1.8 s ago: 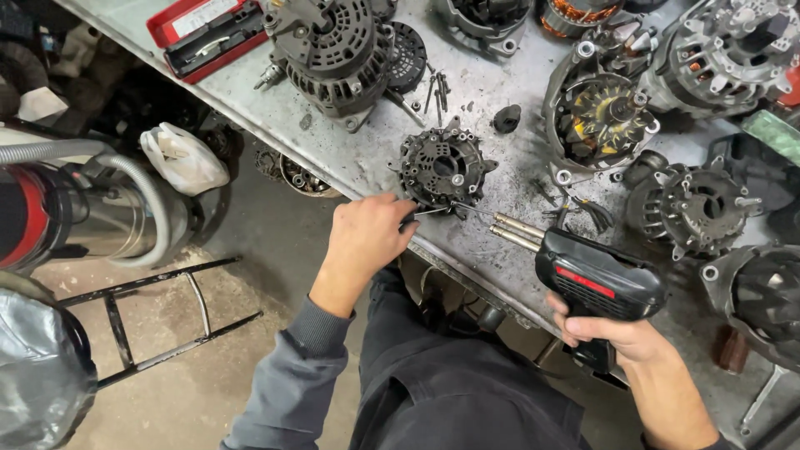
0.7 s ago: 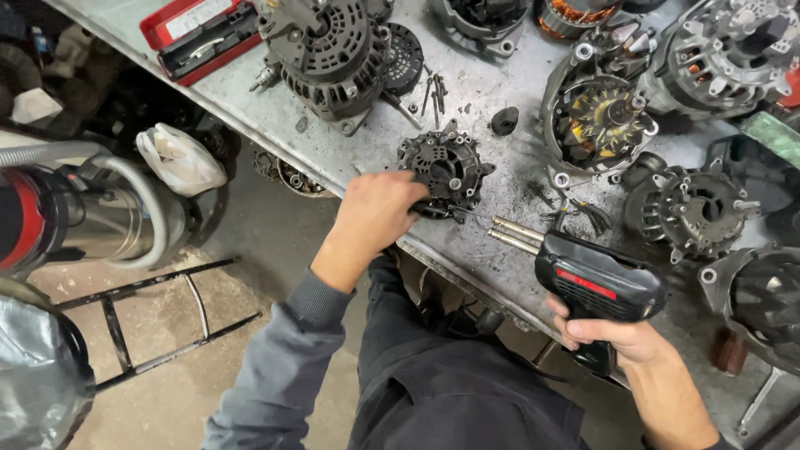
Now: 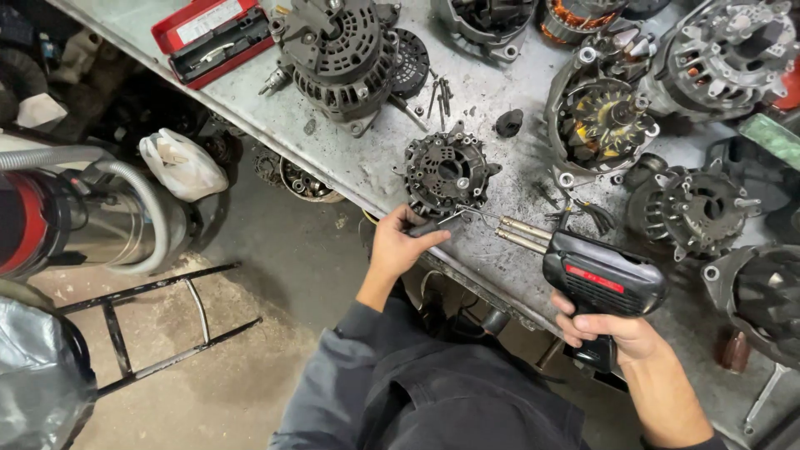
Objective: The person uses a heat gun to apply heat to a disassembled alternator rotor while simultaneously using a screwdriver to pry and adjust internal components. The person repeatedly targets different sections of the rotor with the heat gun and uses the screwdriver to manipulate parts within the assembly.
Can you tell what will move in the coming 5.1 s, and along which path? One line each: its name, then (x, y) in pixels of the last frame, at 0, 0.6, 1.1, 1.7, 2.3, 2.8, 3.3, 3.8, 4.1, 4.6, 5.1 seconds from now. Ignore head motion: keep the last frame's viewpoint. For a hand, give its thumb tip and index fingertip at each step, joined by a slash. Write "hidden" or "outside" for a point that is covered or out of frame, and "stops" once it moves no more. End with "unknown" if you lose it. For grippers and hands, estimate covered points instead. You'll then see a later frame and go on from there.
black soldering gun: (602, 274) (520, 328) (501, 337) (509, 341) (540, 363) (537, 352) (535, 350) (540, 341) stops
black-handled screwdriver: (428, 226) (373, 194) (387, 209) (390, 184) (395, 216) (397, 242) (383, 231) (371, 248) (380, 243) (391, 234) (405, 241)
left hand: (443, 236)/(416, 233) (387, 202)/(375, 198) (389, 220)/(388, 199) (409, 219)/(397, 164) (425, 225)/(400, 202) (414, 257)/(402, 240) (404, 247)/(390, 234) (390, 265)/(377, 256) (401, 259)/(386, 253) (411, 249)/(399, 233) (409, 253)/(405, 231)
right hand: (583, 327)/(560, 280) (500, 357)/(514, 282) (458, 362)/(471, 327) (481, 367)/(510, 298) (503, 389)/(509, 369) (497, 379)/(502, 352) (495, 379)/(500, 344) (499, 368)/(505, 336) (499, 373)/(506, 335) (498, 376)/(502, 336) (508, 374)/(507, 341)

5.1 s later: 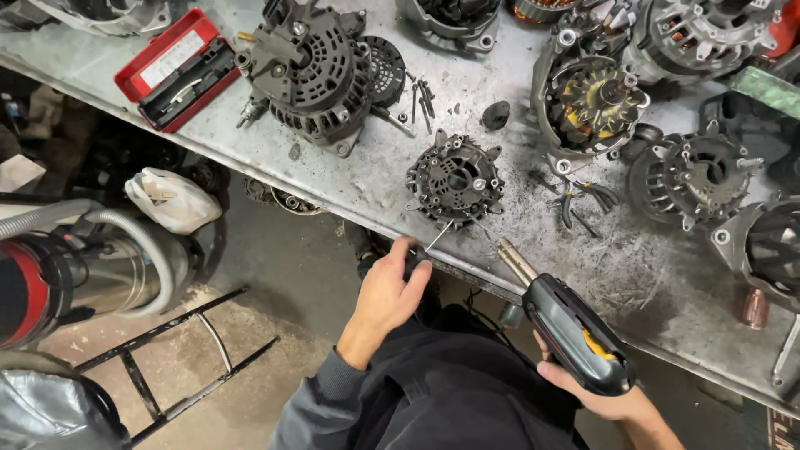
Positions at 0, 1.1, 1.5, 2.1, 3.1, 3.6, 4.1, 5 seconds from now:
black soldering gun: (575, 333) (606, 303) (613, 299) (612, 299) (610, 299) (593, 316) stops
black-handled screwdriver: (419, 256) (425, 241) (425, 240) (430, 225) (442, 247) (436, 213) (419, 217) (426, 241)
left hand: (425, 269)/(416, 246) (429, 252)/(430, 227) (428, 252)/(430, 229) (415, 239)/(424, 217) (456, 262)/(447, 265) (411, 218)/(415, 215) (426, 232)/(382, 167) (429, 251)/(405, 229)
right hand: (544, 370)/(538, 337) (575, 357)/(568, 302) (579, 351)/(568, 311) (578, 351)/(567, 310) (573, 350)/(565, 307) (563, 357)/(558, 319) stops

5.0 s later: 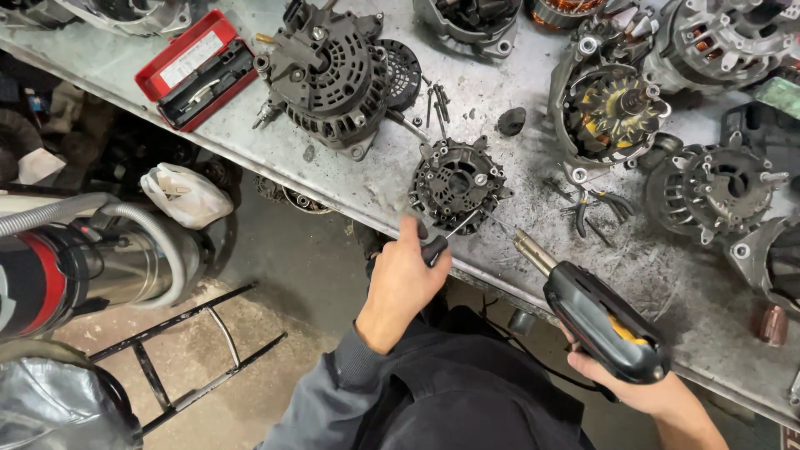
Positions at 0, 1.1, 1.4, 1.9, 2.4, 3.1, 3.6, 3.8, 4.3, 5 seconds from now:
black soldering gun: (604, 321) (621, 306) (621, 305) (621, 303) (627, 302) (627, 298) (628, 299) (627, 300) (620, 298) (619, 297)
black-handled screwdriver: (438, 246) (446, 225) (448, 222) (460, 214) (453, 212) hidden hidden hidden hidden (445, 228)
left hand: (441, 256)/(416, 234) (441, 238)/(432, 222) (440, 236)/(438, 216) (447, 220)/(442, 210) (444, 220)/(439, 211) (456, 209)/(444, 203) (467, 202)/(456, 196) (485, 193)/(480, 196) (441, 218)/(435, 210) (441, 243)/(421, 223)
right hand: (575, 362)/(568, 331) (585, 361)/(576, 303) (585, 358)/(576, 297) (589, 357)/(573, 298) (594, 358)/(580, 294) (595, 353)/(579, 293) (595, 354)/(582, 293) (595, 352)/(582, 291) (590, 350)/(571, 294) (589, 353)/(571, 295)

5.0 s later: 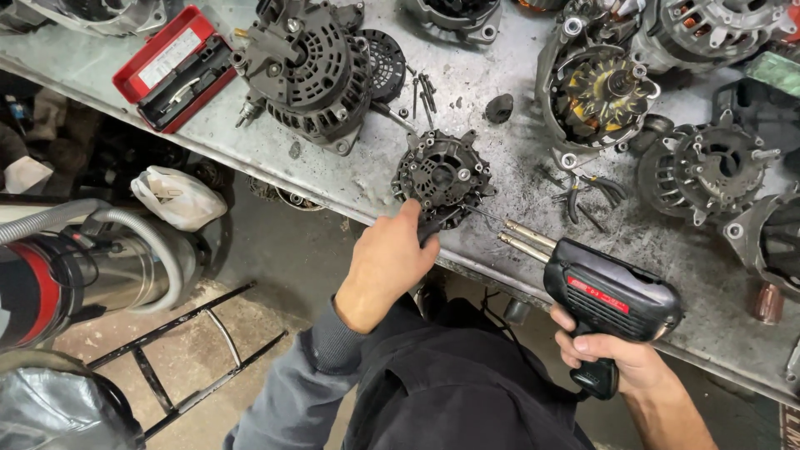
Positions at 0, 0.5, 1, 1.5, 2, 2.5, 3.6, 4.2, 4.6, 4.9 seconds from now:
black soldering gun: (610, 291) (610, 286) (613, 287) (614, 285) (608, 285) (605, 287) (601, 283) (601, 302) (596, 306) (607, 289)
black-handled screwdriver: (432, 226) (429, 234) (422, 223) (424, 216) (422, 225) (424, 238) (413, 227) (423, 262) (397, 259) (403, 234)
left hand: (429, 242)/(408, 222) (437, 240)/(420, 243) (402, 227)/(400, 178) (401, 216)/(397, 154) (398, 240)/(387, 180) (402, 225)/(394, 210) (396, 246)/(384, 221) (437, 267)/(437, 266) (408, 266)/(403, 252) (409, 246)/(407, 230)
right hand: (581, 348)/(562, 290) (580, 344)/(563, 282) (585, 345)/(564, 294) (584, 343)/(565, 283) (580, 344)/(562, 291) (577, 344)/(563, 301) (575, 343)/(560, 293) (572, 358)/(562, 303) (571, 359)/(560, 317) (582, 348)/(558, 291)

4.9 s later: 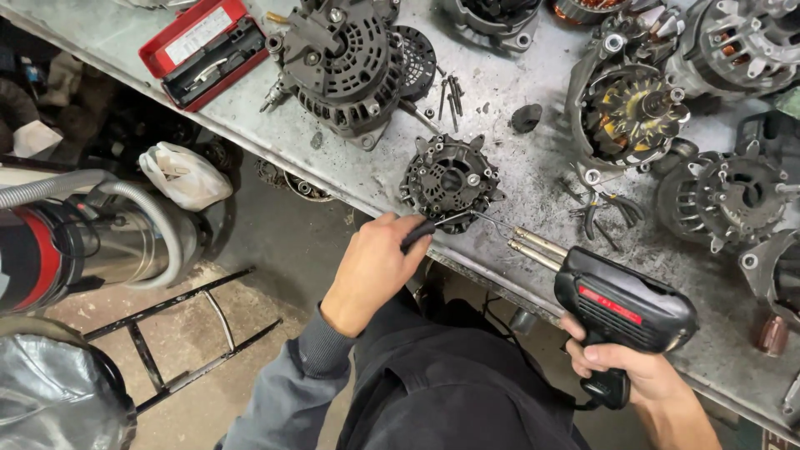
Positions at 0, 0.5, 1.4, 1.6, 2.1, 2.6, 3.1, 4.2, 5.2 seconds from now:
black soldering gun: (621, 300) (620, 301) (617, 295) (615, 294) (618, 294) (619, 293) (618, 292) (705, 424) (664, 122)
black-handled screwdriver: (421, 230) (426, 226) hidden hidden hidden hidden (450, 199) (569, 177) (542, 201)
left hand: (426, 243)/(425, 226) (428, 238)/(423, 227) (465, 202)/(458, 205) (460, 206)/(462, 206) (431, 214)/(423, 213) (429, 213)/(419, 209) (426, 186)/(427, 188) (596, 189)/(570, 185) (559, 204)/(625, 116)
right hand: (592, 357)/(571, 299) (589, 356)/(569, 296) (586, 350)/(569, 298) (584, 352)/(567, 297) (586, 352)/(569, 293) (588, 351)/(568, 290) (588, 349)/(568, 295) (617, 428)/(652, 366) outside

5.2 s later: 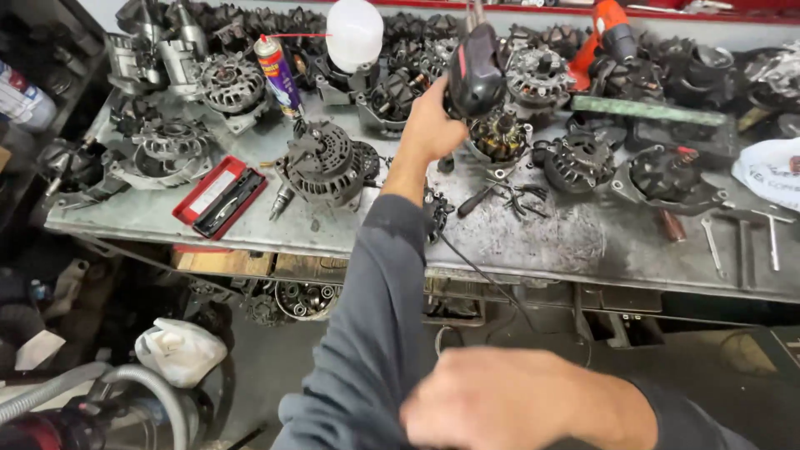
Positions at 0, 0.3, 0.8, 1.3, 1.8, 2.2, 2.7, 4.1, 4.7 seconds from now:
black soldering gun: (475, 72) (469, 92) (547, 264) (681, 219) (653, 230) (654, 241) (598, 206) (547, 216) (547, 209)
needle-nose pliers: (520, 195) (520, 195) (519, 192) (517, 188) (521, 179) (512, 177) (416, 256) (346, 292) (404, 282)
left hand: (455, 125)/(463, 79) (468, 153)/(466, 109) (539, 260)/(531, 212) (522, 170)/(526, 159) (533, 151)/(530, 150) (547, 134)/(538, 124) (406, 215)/(411, 212) (365, 251)/(355, 273) (414, 255)/(412, 269)
right hand: (436, 445)/(449, 431) (439, 446)/(437, 442) (504, 324)/(507, 261) (625, 251)/(635, 196) (615, 259)/(612, 215) (616, 246)/(593, 244) (570, 245)/(551, 200) (545, 255)/(525, 231) (546, 247)/(524, 224)

